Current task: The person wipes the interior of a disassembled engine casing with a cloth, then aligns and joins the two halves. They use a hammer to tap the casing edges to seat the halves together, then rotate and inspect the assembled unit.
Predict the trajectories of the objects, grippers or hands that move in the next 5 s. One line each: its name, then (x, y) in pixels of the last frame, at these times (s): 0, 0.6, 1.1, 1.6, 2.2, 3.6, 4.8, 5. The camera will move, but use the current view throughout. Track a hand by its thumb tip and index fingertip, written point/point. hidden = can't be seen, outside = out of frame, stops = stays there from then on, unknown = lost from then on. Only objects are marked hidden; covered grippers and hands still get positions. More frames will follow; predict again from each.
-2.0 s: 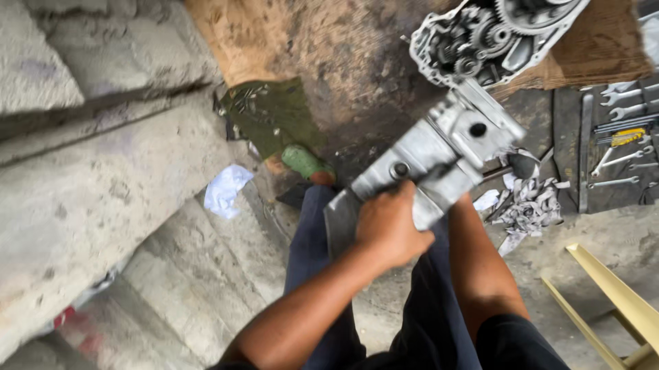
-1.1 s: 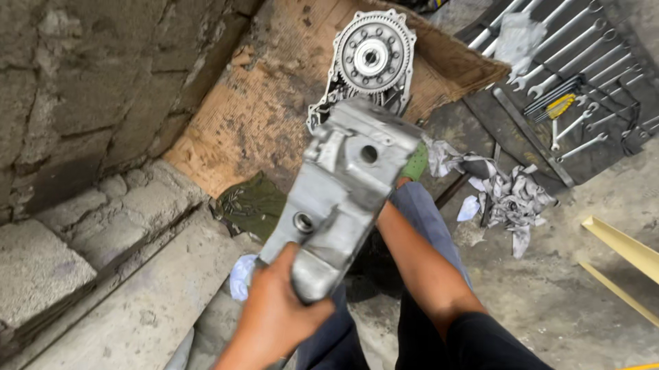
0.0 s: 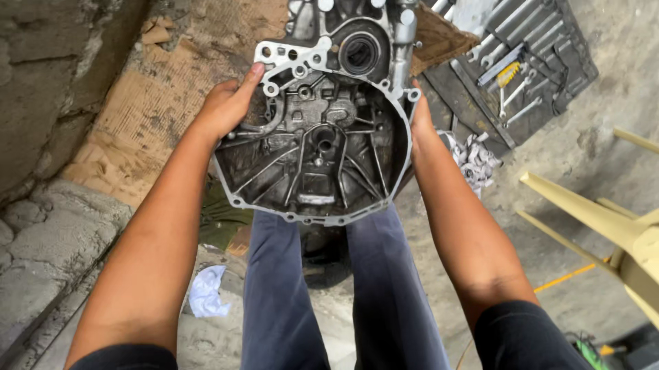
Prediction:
aluminium bell housing casing half: (324, 110) (324, 119) (341, 179) (396, 178) (328, 103) (326, 112) (317, 98) (316, 99)
left hand: (258, 69)/(248, 98) (261, 77)/(243, 101) (299, 152)/(264, 147) (390, 157)/(336, 151) (279, 57)/(231, 56) (270, 61)/(242, 75) (268, 45)/(243, 65) (266, 45)/(243, 69)
right hand: (413, 76)/(378, 83) (411, 91)/(380, 97) (425, 152)/(401, 152) (446, 167)/(420, 167) (429, 89)/(401, 88) (417, 88)/(388, 89) (398, 62)/(360, 68) (393, 63)/(357, 69)

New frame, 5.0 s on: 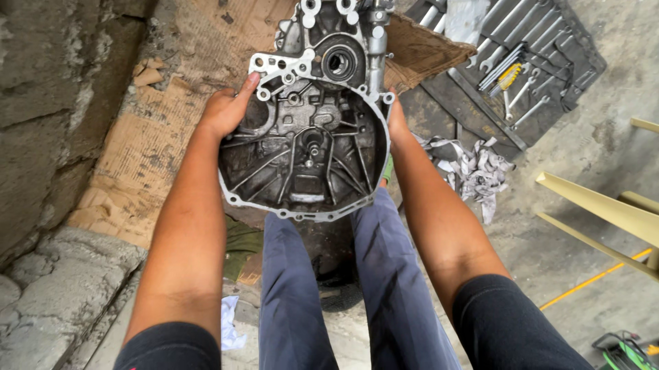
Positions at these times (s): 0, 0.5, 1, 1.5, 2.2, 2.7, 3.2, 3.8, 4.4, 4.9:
aluminium bell housing casing half: (314, 118) (313, 120) (318, 125) (323, 133) (338, 130) (350, 127) (371, 129) (365, 123) (352, 134) (339, 139)
left hand: (259, 71)/(240, 96) (262, 84)/(238, 100) (264, 92)/(230, 96) (230, 122)/(211, 132) (266, 185)/(269, 189) (276, 180)/(275, 184) (310, 198)/(312, 202) (306, 196)/(307, 198) (286, 200)/(288, 201) (274, 201)/(275, 205)
right hand: (388, 74)/(353, 84) (385, 82)/(383, 79) (427, 20)/(397, 22) outside outside outside outside outside outside outside

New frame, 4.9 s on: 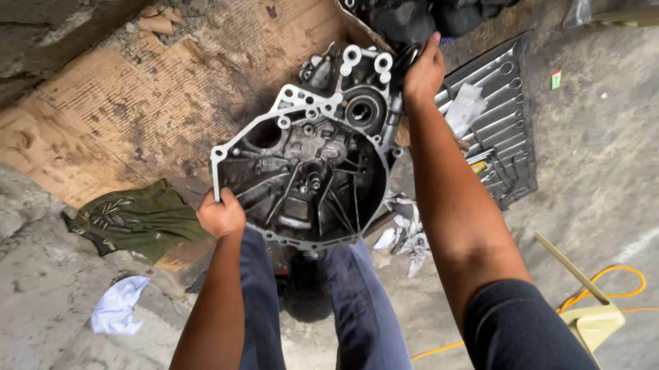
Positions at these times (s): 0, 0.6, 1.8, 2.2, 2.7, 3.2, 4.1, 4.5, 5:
aluminium bell housing casing half: (314, 156) (281, 136) (332, 156) (330, 144) (319, 122) (269, 39) (263, 10) (260, 11) (273, 4)
left hand: (225, 190)/(224, 193) (182, 159)/(184, 166) (242, 156)/(237, 163) (250, 148)/(242, 152) (226, 97)/(218, 102) outside (151, 5)/(132, 4) (161, 23)/(140, 20) (170, 5)/(152, 3)
right hand: (441, 27)/(423, 39) (406, 17)/(414, 41) (441, 54)/(459, 73) (443, 37)/(446, 54) (436, 55)/(436, 70) outside outside/(441, 16) outside/(450, 1) outside/(451, 12)

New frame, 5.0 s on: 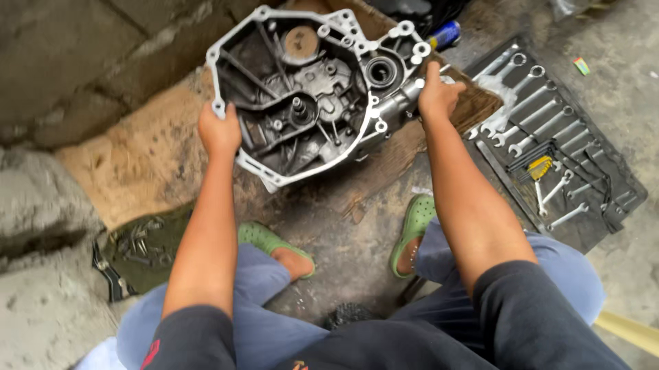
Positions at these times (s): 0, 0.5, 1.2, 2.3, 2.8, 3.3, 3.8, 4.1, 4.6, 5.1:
aluminium bell housing casing half: (309, 92) (307, 101) (308, 93) (308, 94) (327, 90) (335, 86) (329, 86) (326, 78) (331, 83) (331, 81)
black rubber mallet: (411, 290) (411, 290) hidden (498, 192) (461, 113) (536, 50) (563, 75) (411, 132) (422, 120) (415, 116)
left hand: (235, 105)/(223, 107) (233, 119)/(215, 119) (227, 108)/(215, 114) (230, 111)/(218, 114) (252, 110)/(238, 107) (256, 102)/(243, 101) (249, 93)/(229, 90) stops
right hand: (432, 57)/(458, 79) (431, 49)/(459, 67) (491, 84)/(498, 86) (513, 240)/(530, 234) (474, 132)/(472, 144) (519, 116)/(487, 134) (559, 110)/(508, 125) (442, 139)/(440, 165) (460, 123)/(452, 156) (445, 120)/(448, 142)

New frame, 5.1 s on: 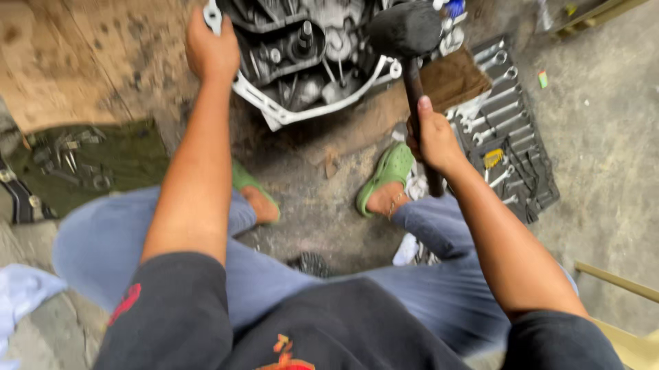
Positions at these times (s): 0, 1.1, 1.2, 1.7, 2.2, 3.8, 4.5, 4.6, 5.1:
aluminium bell housing casing half: (317, 31) (332, 27) (333, 25) (341, 27) (344, 23) hidden (317, 25) (316, 23) (307, 22)
black rubber mallet: (413, 80) outside outside outside hidden (508, 50) (444, 63) (462, 51) (433, 68)
left hand: (227, 13)/outside (248, 24)/(230, 19) (251, 25)/(231, 17) (259, 20)/(236, 11) (264, 19)/(242, 8) unknown
right hand: (426, 97)/(421, 120) outside outside outside unknown

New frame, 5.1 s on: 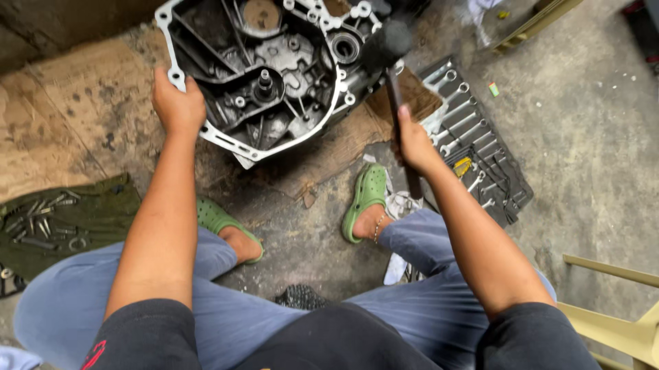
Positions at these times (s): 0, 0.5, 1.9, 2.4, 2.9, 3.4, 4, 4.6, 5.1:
aluminium bell housing casing half: (273, 67) (278, 66) (247, 60) (190, 65) (202, 62) (210, 80) (229, 92) (228, 91) (245, 88)
casing half with gears: hidden hidden (318, 106) (269, 117) (272, 116) (265, 158) (289, 159) (291, 151) (315, 145)
black rubber mallet: (394, 92) (459, 28) (429, 114) (371, 121) (372, 89) (382, 114) (392, 101) (393, 71) (416, 66)
left hand: (190, 74)/(170, 65) (196, 67)/(177, 60) (161, 74)/(141, 65) (99, 101)/(76, 92) (112, 96)/(86, 87) (116, 59)/(99, 43) (117, 80)/(98, 71) (109, 161)/(142, 148) (265, 166)/(304, 139)
right hand: (419, 91)/(406, 122) (472, 21)/(435, 50) (423, 124)/(387, 123) (367, 125)/(334, 128) (379, 91)/(347, 110) (379, 115)/(358, 131) (376, 87)/(380, 96) (372, 66)/(377, 73) (388, 67)/(389, 74)

